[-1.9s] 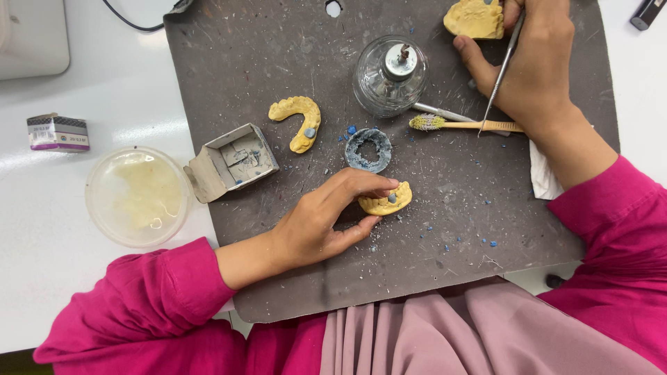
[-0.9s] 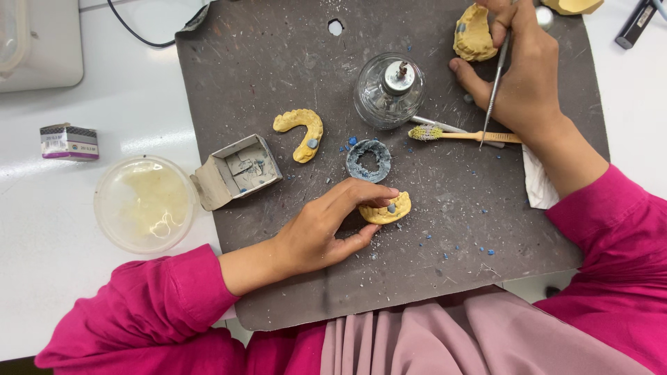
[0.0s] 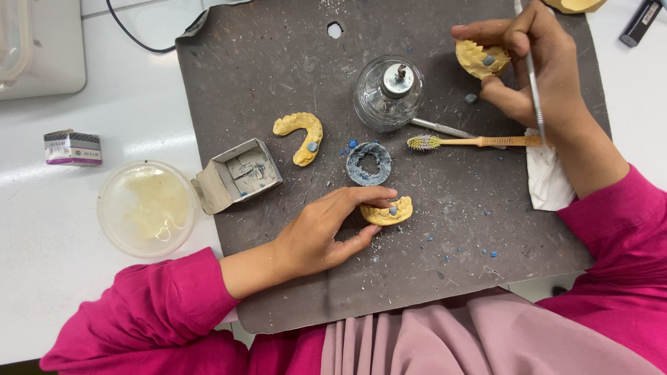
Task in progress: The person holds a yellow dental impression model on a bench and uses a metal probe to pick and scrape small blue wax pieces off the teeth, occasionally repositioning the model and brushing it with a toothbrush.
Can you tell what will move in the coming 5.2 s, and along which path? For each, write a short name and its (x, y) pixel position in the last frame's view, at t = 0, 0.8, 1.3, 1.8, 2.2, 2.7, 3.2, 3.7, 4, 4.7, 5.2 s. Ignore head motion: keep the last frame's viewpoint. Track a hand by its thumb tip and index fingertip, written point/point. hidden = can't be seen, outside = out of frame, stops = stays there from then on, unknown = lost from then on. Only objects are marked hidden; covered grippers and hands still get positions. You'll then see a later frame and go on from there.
yellow dental model with blue wax tooth: (388, 211) (388, 203) (390, 211) (385, 225) (375, 217) (375, 218) (381, 216) stops
metal wax carving probe: (530, 73) (483, 213) (473, 222) (475, 222) (518, 230) (519, 207) (519, 179) (511, 190) (516, 206) (518, 204) (519, 230)
left hand: (377, 232)/(385, 192) (378, 244)/(393, 236) (379, 249)/(398, 256) (381, 238)/(387, 204) (372, 229)/(381, 184) (376, 234)/(386, 177) (380, 246)/(391, 177) (390, 252)/(394, 188) stops
right hand: (481, 73)/(521, 51) (410, 236)/(437, 212) (427, 231)/(411, 221) (432, 219)/(409, 209) (451, 221)/(438, 199) (442, 203)/(455, 182) (428, 207)/(440, 191) (422, 218)/(438, 204) (420, 218)/(440, 202) (421, 220)/(437, 203) (422, 223)/(432, 208)

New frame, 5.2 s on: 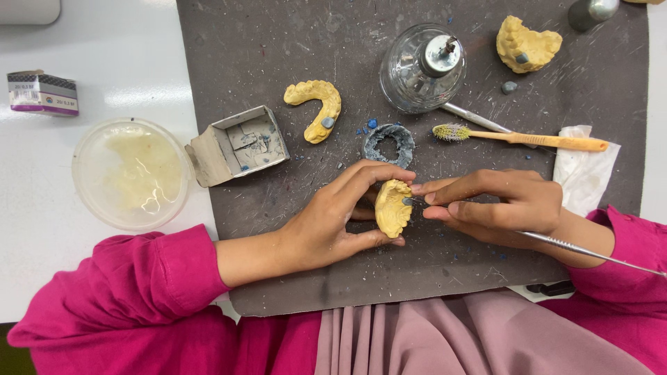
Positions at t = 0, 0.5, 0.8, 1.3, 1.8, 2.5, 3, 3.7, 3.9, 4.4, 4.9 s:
metal wax carving probe: (537, 235) (531, 223) (534, 229) (537, 210) (534, 211) (537, 212) (538, 213) (532, 232) (542, 221) (543, 209) (529, 231)

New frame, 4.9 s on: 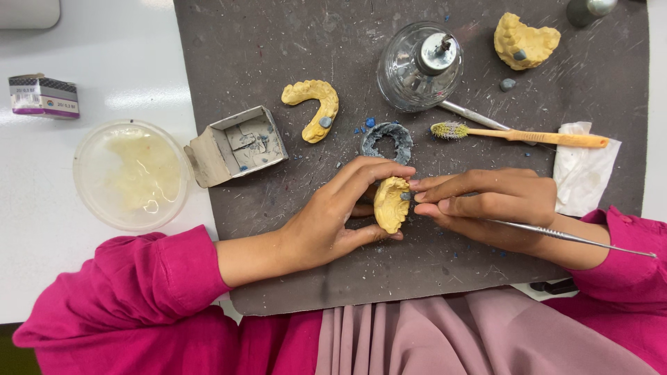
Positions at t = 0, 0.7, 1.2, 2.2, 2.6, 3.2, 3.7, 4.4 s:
yellow dental model with blue wax tooth: (391, 204) (392, 204) (391, 202) (394, 207) (394, 208) (393, 207) (389, 203) (371, 197)
metal wax carving probe: (529, 228) (536, 230) (533, 230) (545, 233) (545, 221) (549, 210) (522, 254) (564, 210)
left hand: (397, 238)/(410, 172) (397, 237)/(410, 172) (400, 239)/(404, 168) (399, 239)/(407, 175) (400, 239)/(409, 176) (396, 238)/(406, 176) (398, 241)/(400, 168) (396, 230)/(366, 167)
right hand: (424, 211)/(443, 201) (426, 209)/(446, 201) (424, 213)/(442, 200) (436, 211)/(443, 204) (436, 213)/(454, 200) (452, 201)/(474, 193) (472, 259)/(490, 223) (543, 211)/(526, 205)

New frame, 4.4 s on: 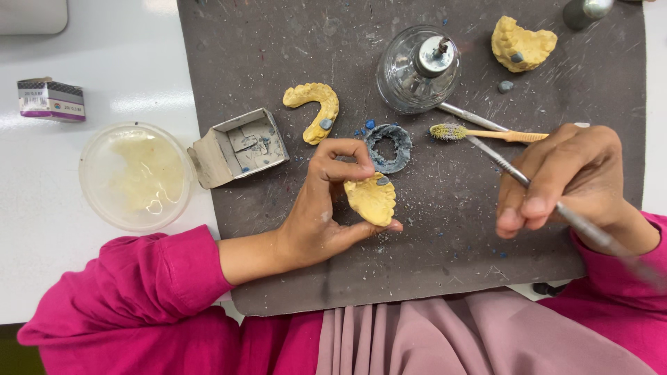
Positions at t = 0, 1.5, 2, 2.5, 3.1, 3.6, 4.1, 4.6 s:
yellow dental model with blue wax tooth: (371, 198) (394, 207) (393, 206) (393, 208) (394, 208) (395, 202) (388, 203) (388, 227)
metal wax carving probe: (563, 210) (543, 229) (537, 239) (538, 238) (542, 230) (546, 201) (524, 149) (558, 212)
left hand: (397, 231)/(366, 168) (400, 243)/(406, 171) (398, 239)/(402, 172) (398, 239)/(404, 174) (399, 242)/(405, 174) (400, 240)/(406, 157) (385, 233)/(401, 159) (397, 266)/(397, 203)
right hand: (542, 211)/(525, 206) (454, 217)/(464, 209) (459, 225)/(460, 213) (458, 220)/(462, 212) (451, 217)/(463, 209) (460, 210)/(481, 194) (503, 231)/(649, 86) (608, 265)/(567, 252)

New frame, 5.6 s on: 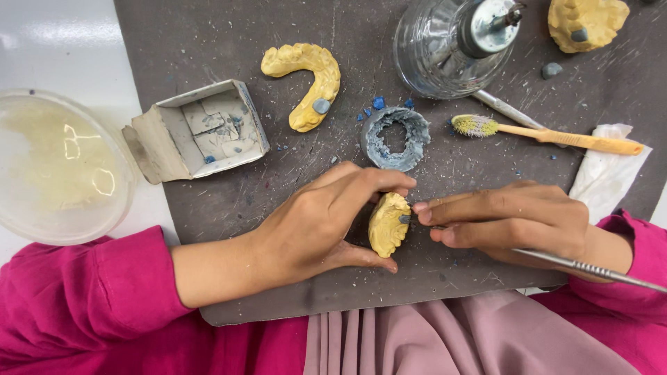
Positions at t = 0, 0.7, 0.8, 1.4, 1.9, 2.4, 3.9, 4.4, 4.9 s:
metal wax carving probe: (547, 256) (535, 259) (534, 261) (527, 277) (527, 284) (527, 286) (530, 278) (524, 293) (545, 248)
left hand: (389, 273)/(401, 185) (393, 273)/(406, 194) (393, 274)/(406, 194) (395, 272)/(409, 193) (393, 274)/(410, 195) (394, 273)/(410, 193) (386, 267)/(404, 194) (376, 270)/(403, 196) (386, 281)/(388, 200)
right hand: (447, 239)/(452, 225) (446, 244)/(444, 230) (441, 244)/(441, 229) (457, 258)/(442, 236) (456, 260)/(441, 238) (453, 260)/(441, 239) (459, 257)/(438, 235) (448, 257)/(439, 242) (454, 235)/(479, 224)

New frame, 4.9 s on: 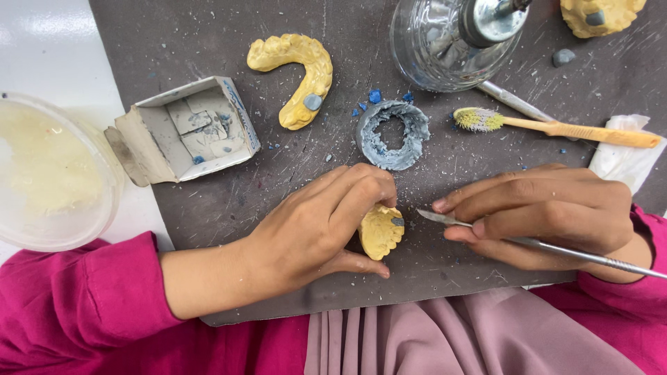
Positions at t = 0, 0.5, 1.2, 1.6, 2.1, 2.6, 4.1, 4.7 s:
yellow dental model with blue wax tooth: (381, 231) (400, 231) (407, 232) stops
metal wax carving probe: (552, 248) (552, 230) (551, 230) (550, 238) (550, 250) (551, 256) (541, 293) (541, 287)
left hand: (386, 279)/(387, 197) (379, 243)/(389, 200) (381, 240)/(398, 206) (371, 235)/(409, 234) (372, 236)/(392, 233) (370, 236)/(393, 231) (376, 240)/(394, 237) (373, 239)/(395, 236)
right hand: (456, 233)/(483, 222) (468, 220)/(464, 208) (447, 225)/(476, 215) (448, 227)/(481, 219) (446, 226)/(474, 221) (447, 229)/(472, 224) (445, 243)/(458, 239) (445, 243)/(456, 239)

